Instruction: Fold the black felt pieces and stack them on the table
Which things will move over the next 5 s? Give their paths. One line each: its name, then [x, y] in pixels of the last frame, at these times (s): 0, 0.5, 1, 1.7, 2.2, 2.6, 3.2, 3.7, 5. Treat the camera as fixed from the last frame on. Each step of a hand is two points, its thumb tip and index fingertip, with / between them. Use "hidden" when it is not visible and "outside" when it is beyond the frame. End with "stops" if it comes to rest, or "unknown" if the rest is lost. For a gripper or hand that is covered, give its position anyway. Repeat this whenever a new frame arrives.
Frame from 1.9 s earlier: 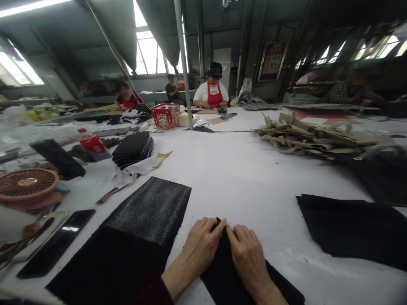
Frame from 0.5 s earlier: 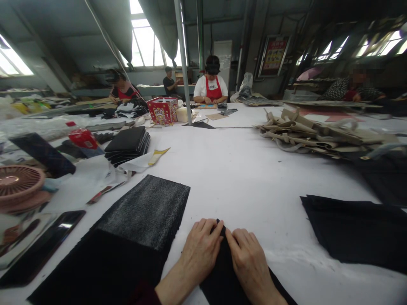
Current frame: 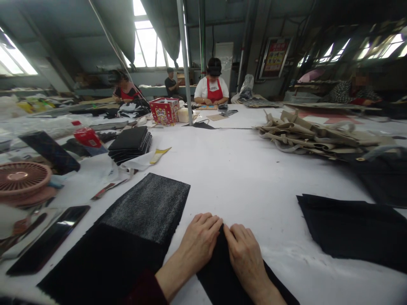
black felt piece: [227, 274] [235, 288] [235, 284] [240, 293] [240, 291] [241, 292] [244, 293] stops
left hand: [217, 230]/[225, 222] [216, 233]/[226, 223] [216, 232]/[226, 223] [218, 242]/[233, 228] [224, 247]/[239, 233] [228, 250]/[245, 241] [236, 258]/[255, 251] [244, 266]/[262, 259] [265, 291]/[289, 284]
right hand: [231, 235]/[223, 228] [236, 240]/[228, 230] [238, 239]/[229, 230] [250, 253]/[240, 243] [257, 261]/[246, 250] [264, 268]/[252, 255] [279, 282]/[264, 267] [285, 289]/[271, 276] outside/[287, 293]

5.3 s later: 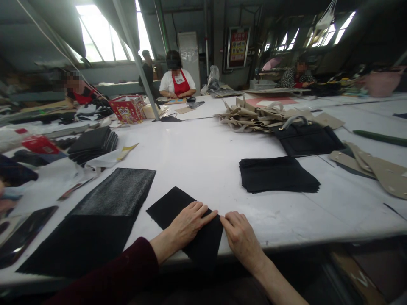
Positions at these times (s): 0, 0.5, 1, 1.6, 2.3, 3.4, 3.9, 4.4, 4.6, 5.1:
black felt piece: [189, 225] [189, 225] [188, 223] [191, 223] [218, 221] [277, 176] [239, 171] stops
left hand: [202, 221]/[219, 213] [203, 221]/[218, 212] [192, 219]/[210, 208] [188, 214]/[204, 207] [211, 207]/[212, 209] [254, 164]/[255, 152] [143, 205]/[142, 205] [109, 228]/[114, 231] [104, 229]/[109, 231] unknown
right hand: [226, 225]/[220, 222] [232, 224]/[222, 213] [228, 229]/[218, 213] [230, 226]/[218, 211] [231, 219]/[227, 202] [284, 163]/[277, 160] unknown

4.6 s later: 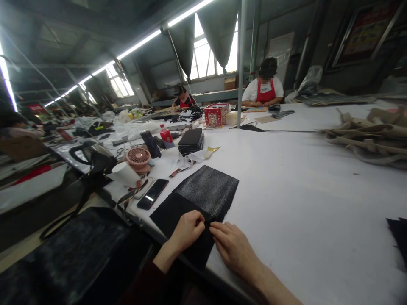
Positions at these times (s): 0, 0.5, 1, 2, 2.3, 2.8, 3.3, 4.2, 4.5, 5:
black felt piece: [177, 223] [187, 228] [201, 235] [280, 273] [280, 270] [277, 261] stops
right hand: [219, 237]/[210, 234] [215, 234]/[208, 231] [249, 220]/[238, 225] [288, 231]/[281, 225] [289, 233]/[279, 223] [286, 233]/[277, 223] stops

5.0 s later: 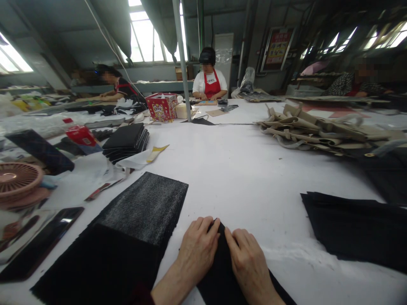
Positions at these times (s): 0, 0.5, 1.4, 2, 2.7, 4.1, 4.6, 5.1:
black felt piece: [225, 277] [227, 284] outside outside outside outside stops
left hand: [214, 233]/[221, 221] [215, 236]/[227, 224] [216, 239]/[228, 225] [221, 247]/[236, 234] [230, 255]/[246, 244] [248, 275]/[266, 265] [258, 286]/[276, 277] [263, 296]/[289, 289]
right hand: [233, 243]/[224, 230] [233, 241]/[225, 229] [240, 244]/[231, 232] [252, 256]/[240, 243] [265, 271]/[252, 259] [292, 300]/[275, 283] outside/[283, 290] outside/[290, 299]

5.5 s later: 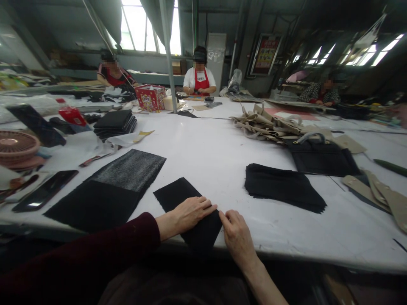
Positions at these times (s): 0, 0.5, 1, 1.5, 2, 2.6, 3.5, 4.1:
black felt piece: [193, 216] [192, 215] [191, 213] [190, 210] [207, 204] [288, 186] [250, 174] [250, 174]
black felt piece: [93, 205] [93, 205] [93, 205] [93, 205] [93, 205] [93, 205] [93, 205] [86, 210]
left hand: [205, 213]/[218, 208] [204, 216]/[221, 211] [206, 217]/[221, 211] [204, 217]/[219, 209] [206, 197]/[204, 200] [266, 171]/[264, 174] [212, 177]/[210, 174] [118, 199]/[123, 203]
right hand: [225, 221]/[219, 213] [231, 226]/[224, 222] [230, 228]/[221, 214] [230, 228]/[220, 212] [221, 216]/[217, 200] [300, 182]/[293, 176] unknown

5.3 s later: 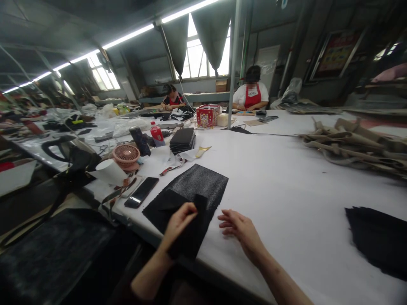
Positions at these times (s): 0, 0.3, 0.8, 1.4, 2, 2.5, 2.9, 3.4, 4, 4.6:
black felt piece: [240, 253] [269, 267] [259, 259] [253, 252] [251, 244] [250, 243] [250, 244] [254, 252] [259, 261] [263, 265]
right hand: [230, 211]/[221, 214] [268, 225]/[263, 231] [260, 221]/[255, 218] [258, 225]/[251, 215] [257, 225]/[249, 213] [256, 225]/[249, 215] [257, 225]/[249, 216] [257, 225]/[249, 215] [263, 228]/[254, 218] [271, 234]/[261, 221]

